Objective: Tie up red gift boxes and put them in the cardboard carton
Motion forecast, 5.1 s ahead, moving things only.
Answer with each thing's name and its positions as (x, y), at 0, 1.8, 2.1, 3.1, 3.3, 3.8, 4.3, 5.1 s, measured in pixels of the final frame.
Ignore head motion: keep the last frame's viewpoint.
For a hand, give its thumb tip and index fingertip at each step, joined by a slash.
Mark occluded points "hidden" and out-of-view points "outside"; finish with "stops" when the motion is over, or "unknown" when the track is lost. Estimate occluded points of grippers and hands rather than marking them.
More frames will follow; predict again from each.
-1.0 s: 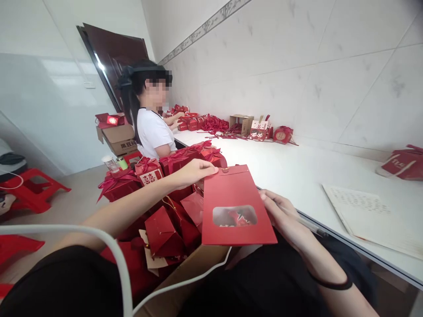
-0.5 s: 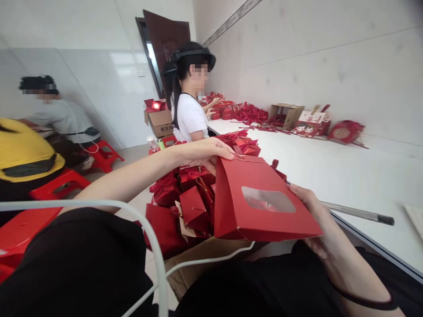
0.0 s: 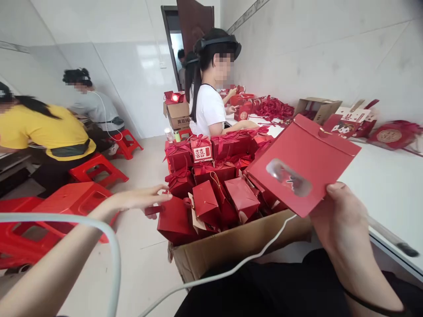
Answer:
red gift box with clear window: (302, 166) (181, 204) (180, 226) hidden hidden hidden hidden hidden
clear pen with black ends: (385, 232) (213, 180) (166, 188) hidden hidden hidden hidden hidden
left hand: (174, 197)/(171, 193) (163, 192)/(184, 203) (174, 239)/(173, 195) (290, 218)/(316, 197) (380, 298)/(401, 290) unknown
right hand: (322, 188)/(327, 195) (187, 180)/(196, 187) (167, 191)/(180, 191) outside unknown

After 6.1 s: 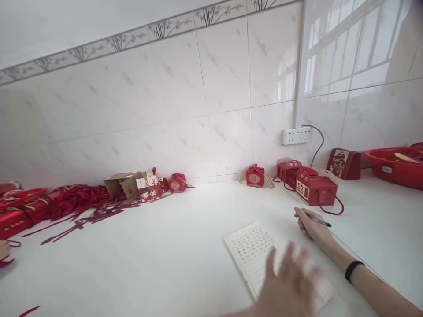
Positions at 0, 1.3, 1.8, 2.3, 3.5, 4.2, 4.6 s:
clear pen with black ends: (316, 219) (297, 235) (273, 213) (279, 220) (278, 224) (272, 248) (276, 247)
red gift box with ribbon bow and gold emblem: (177, 183) (191, 187) (224, 199) (248, 220) (242, 224) (235, 221) (237, 221)
left hand: (316, 312)/(310, 265) (192, 192)/(183, 186) (231, 218)/(212, 198) (246, 237)/(231, 202) (238, 222)/(238, 222) (229, 212)/(230, 215) (230, 213)/(230, 216)
right hand: (292, 207)/(295, 217) (277, 220)/(289, 229) (256, 200)/(257, 207) (258, 207)/(262, 214) (255, 213)/(263, 221) (252, 227)/(260, 232) (255, 229)/(264, 232)

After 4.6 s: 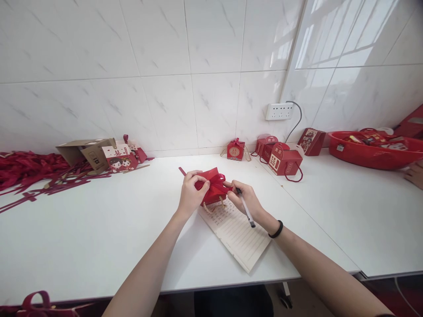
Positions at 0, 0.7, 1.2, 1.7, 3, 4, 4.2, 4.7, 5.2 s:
clear pen with black ends: (245, 207) (249, 198) (234, 204) (235, 194) stops
red gift box with ribbon bow and gold emblem: (213, 188) (217, 189) stops
left hand: (207, 181)/(207, 184) (211, 186)/(211, 187) (211, 184)/(213, 182) (213, 189)/(208, 183) (206, 188)/(206, 183) (210, 187)/(208, 180) (208, 181)/(208, 181) stops
right hand: (229, 194)/(237, 196) (229, 194)/(239, 182) (218, 199)/(229, 187) (224, 185)/(235, 178) (223, 186)/(232, 179) stops

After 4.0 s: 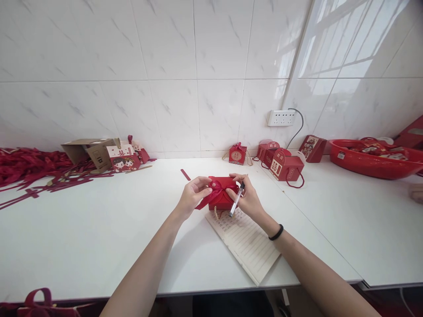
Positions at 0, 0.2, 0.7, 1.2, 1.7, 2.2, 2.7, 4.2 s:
clear pen with black ends: (236, 200) (236, 200) (236, 201) (237, 200) (236, 202) (242, 204) (245, 206) (249, 206)
left hand: (214, 189)/(211, 183) (212, 184)/(211, 183) (211, 186)/(211, 183) (211, 187)/(210, 185) (215, 187)/(213, 183) (207, 179)/(205, 186) (210, 186)/(207, 188) (221, 195)/(225, 197)
right hand: (228, 189)/(233, 183) (228, 189)/(233, 183) (228, 190)/(233, 183) (228, 190)/(234, 184) (228, 190)/(234, 184) (229, 190)/(233, 188) (232, 190)/(236, 189) (232, 192)/(236, 192)

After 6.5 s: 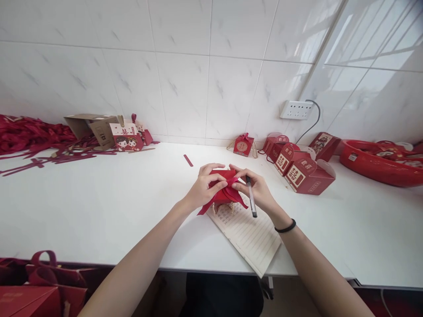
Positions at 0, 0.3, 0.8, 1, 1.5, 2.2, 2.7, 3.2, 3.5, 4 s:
clear pen with black ends: (251, 197) (248, 195) (244, 196) (240, 197) (243, 197) (253, 202) (253, 197) (260, 202) (236, 246) (205, 236)
right hand: (233, 183)/(235, 179) (232, 181)/(234, 177) (233, 179)/(237, 179) (233, 179)/(234, 180) (234, 179)/(235, 179) (239, 181)/(238, 182) (233, 191)/(243, 194) (236, 194)/(248, 198) (232, 209)/(239, 216) (210, 210)/(215, 217)

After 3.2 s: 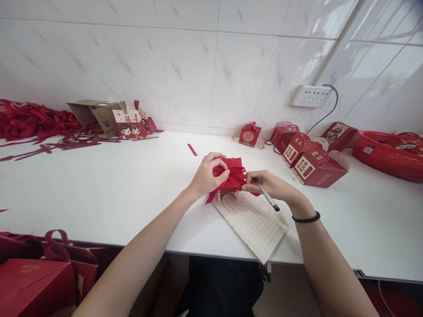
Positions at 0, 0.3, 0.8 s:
clear pen with black ends: (266, 195) (240, 236) (209, 225)
right hand: (241, 186)/(253, 190) (237, 200)/(243, 208) (214, 201)/(219, 208)

